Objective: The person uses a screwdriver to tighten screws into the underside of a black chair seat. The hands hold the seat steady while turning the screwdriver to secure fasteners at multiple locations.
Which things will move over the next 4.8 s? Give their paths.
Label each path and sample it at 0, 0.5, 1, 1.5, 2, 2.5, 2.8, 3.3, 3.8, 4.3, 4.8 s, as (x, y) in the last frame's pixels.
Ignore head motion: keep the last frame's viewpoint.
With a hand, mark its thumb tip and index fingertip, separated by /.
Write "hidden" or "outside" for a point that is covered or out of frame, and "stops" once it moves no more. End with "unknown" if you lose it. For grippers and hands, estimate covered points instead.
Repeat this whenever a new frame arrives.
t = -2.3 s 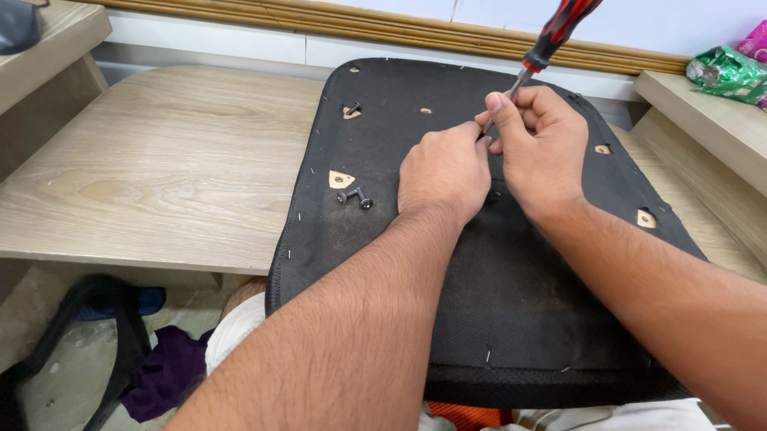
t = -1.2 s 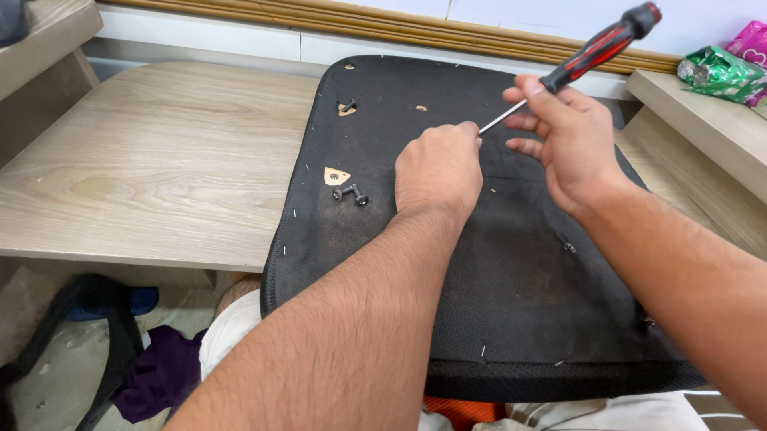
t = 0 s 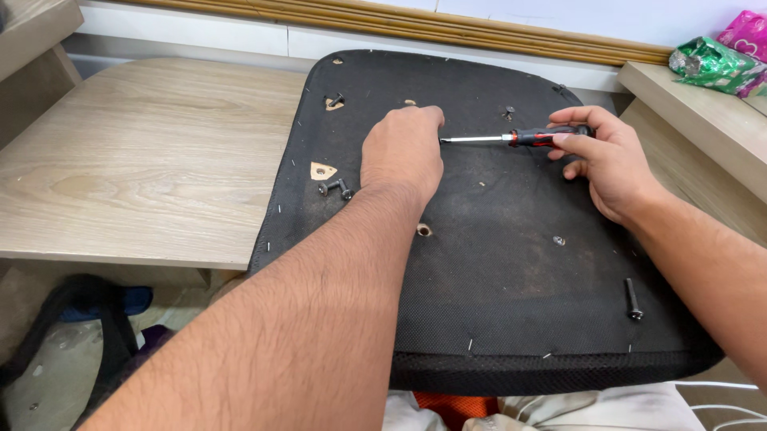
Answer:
red and black screwdriver: (523, 138) (512, 137) (509, 136) (507, 143) (505, 149) (501, 143) (502, 140) (509, 137) (511, 144) (513, 132) (514, 137)
left hand: (421, 141)/(436, 123) (419, 145)/(412, 142) (415, 144)/(412, 139) (414, 146)/(409, 145) (414, 143)/(409, 141) (414, 141)/(411, 130) (418, 145)/(416, 137) (424, 150)/(423, 142) (428, 148)/(425, 157) (448, 143)/(428, 154) (451, 148)/(428, 157)
right hand: (560, 136)/(556, 121) (558, 107)/(555, 145) (549, 121)/(550, 141) (539, 151)/(544, 133) (552, 137)/(547, 155) (551, 121)/(552, 172) (551, 120)/(553, 160) (555, 140)/(551, 119) (575, 108)/(568, 165) (571, 109)/(574, 135) (587, 104)/(573, 153)

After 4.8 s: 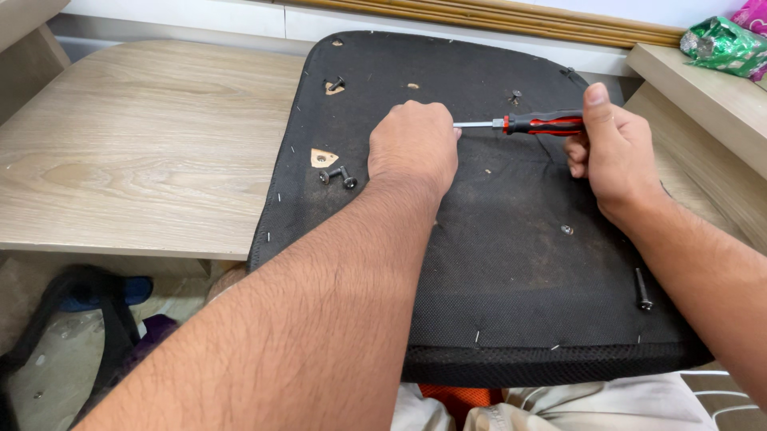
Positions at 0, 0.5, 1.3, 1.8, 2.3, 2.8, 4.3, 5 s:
red and black screwdriver: (520, 123) (521, 116) (520, 117) (522, 115) (522, 115) (522, 117) (653, 102) (606, 89)
left hand: (455, 134)/(431, 144) (460, 123)/(431, 140) (453, 130)/(429, 142) (451, 126)/(430, 142) (451, 126)/(430, 141) (452, 129)/(429, 140) (438, 134)/(421, 122) (461, 157)/(464, 139)
right hand: (597, 88)/(581, 140) (584, 101)/(574, 107) (611, 97)/(572, 104) (623, 87)/(575, 96) (624, 92)/(577, 98) (629, 88)/(585, 107) (627, 96)/(621, 94) (565, 109)/(571, 123)

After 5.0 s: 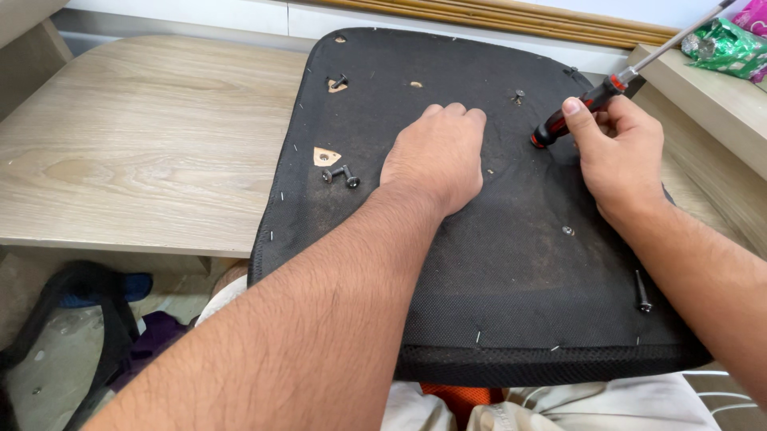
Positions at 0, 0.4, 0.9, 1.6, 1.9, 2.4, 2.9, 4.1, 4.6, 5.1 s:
red and black screwdriver: (611, 87) (595, 113) (596, 108) (564, 111) (572, 105) (582, 105) (576, 108) (569, 118) (574, 116) (584, 99)
left hand: (464, 156)/(467, 137) (467, 151)/(460, 138) (469, 150)/(457, 138) (468, 150)/(455, 138) (470, 150)/(456, 138) (471, 148)/(457, 136) (468, 146)/(456, 133) (466, 142)/(437, 111) (466, 139)/(437, 108) (463, 140)/(432, 112)
right hand: (570, 107)/(575, 121) (568, 116)/(589, 72) (635, 85)/(585, 84) (575, 103)/(561, 98) (588, 99)/(572, 93) (597, 100)/(582, 93) (587, 103)/(577, 97) (581, 112)/(563, 103) (587, 110)/(574, 106) (594, 95)/(581, 76)

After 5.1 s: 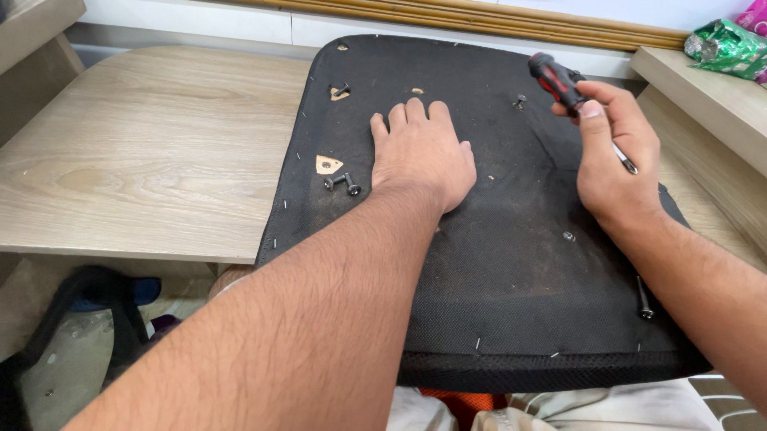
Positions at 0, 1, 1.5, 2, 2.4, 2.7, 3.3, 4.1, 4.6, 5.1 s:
red and black screwdriver: (580, 108) (580, 109) (553, 128) (578, 122) (576, 115) (564, 128) (595, 109) (529, 128) (494, 118) (513, 126)
left hand: (462, 148)/(431, 121) (462, 147)/(430, 122) (461, 149)/(423, 102) (463, 147)/(430, 104) (464, 148)/(430, 129) (470, 148)/(426, 93) (464, 148)/(430, 128) (479, 151)/(461, 113) (477, 128)/(455, 112) (524, 160)/(491, 120)
right hand: (590, 104)/(577, 85) (589, 108)/(582, 90) (563, 123)/(546, 113) (587, 115)/(578, 112) (583, 115)/(570, 97) (574, 119)/(558, 112) (608, 103)/(603, 94) (552, 121)/(556, 123) (551, 129)/(591, 89) (514, 138)/(517, 121)

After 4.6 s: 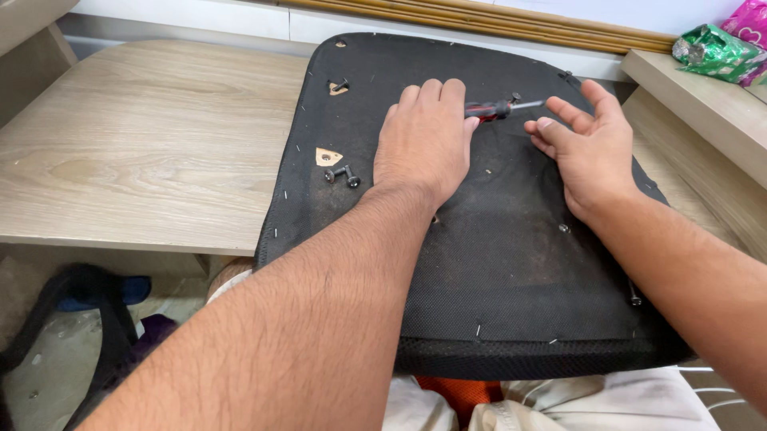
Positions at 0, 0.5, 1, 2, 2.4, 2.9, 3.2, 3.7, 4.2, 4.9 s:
red and black screwdriver: (491, 111) (510, 119) (607, 109) (598, 105) (593, 106) (590, 106) (592, 103) (523, 129) (549, 113) (613, 27)
left hand: (474, 121)/(453, 105) (521, 153)/(489, 113) (450, 141)/(413, 112) (410, 129)/(412, 123) (399, 135)/(399, 111) (415, 127)/(407, 106) (414, 136)/(398, 114) (452, 161)/(445, 128) (480, 165)/(456, 132) (484, 159)/(454, 116)
right hand: (547, 124)/(587, 84) (510, 132)/(514, 115) (599, 88)/(582, 101) (585, 91)/(571, 104) (577, 93)/(565, 106) (572, 96)/(561, 105) (579, 88)/(563, 106) (496, 143)/(501, 111) (521, 118)/(530, 92) (588, 26)/(571, 50)

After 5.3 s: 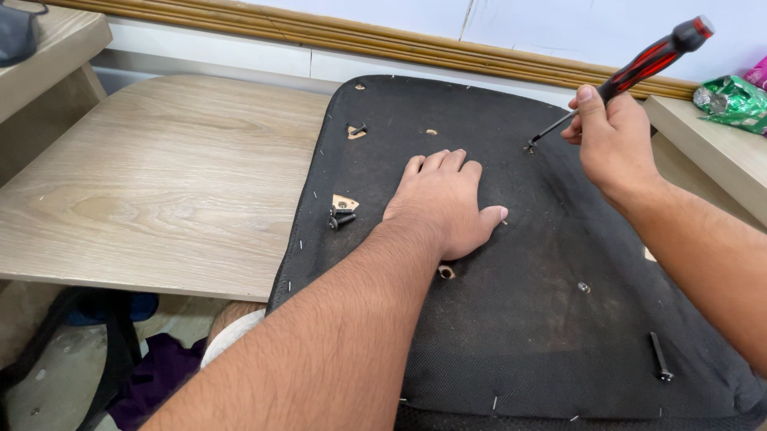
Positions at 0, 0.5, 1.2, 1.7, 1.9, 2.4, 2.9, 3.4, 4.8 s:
red and black screwdriver: (615, 86) (615, 86) (602, 88) (590, 83) (601, 83) (588, 80) (584, 87) (598, 89) (588, 82)
right hand: (587, 89)/(575, 110) (587, 89)/(578, 111) (570, 96)/(572, 109) (548, 106)/(542, 121) (558, 105)/(547, 106) (551, 109)/(548, 108) (548, 111)/(542, 112) (560, 103)/(551, 93) (551, 107)/(541, 105)

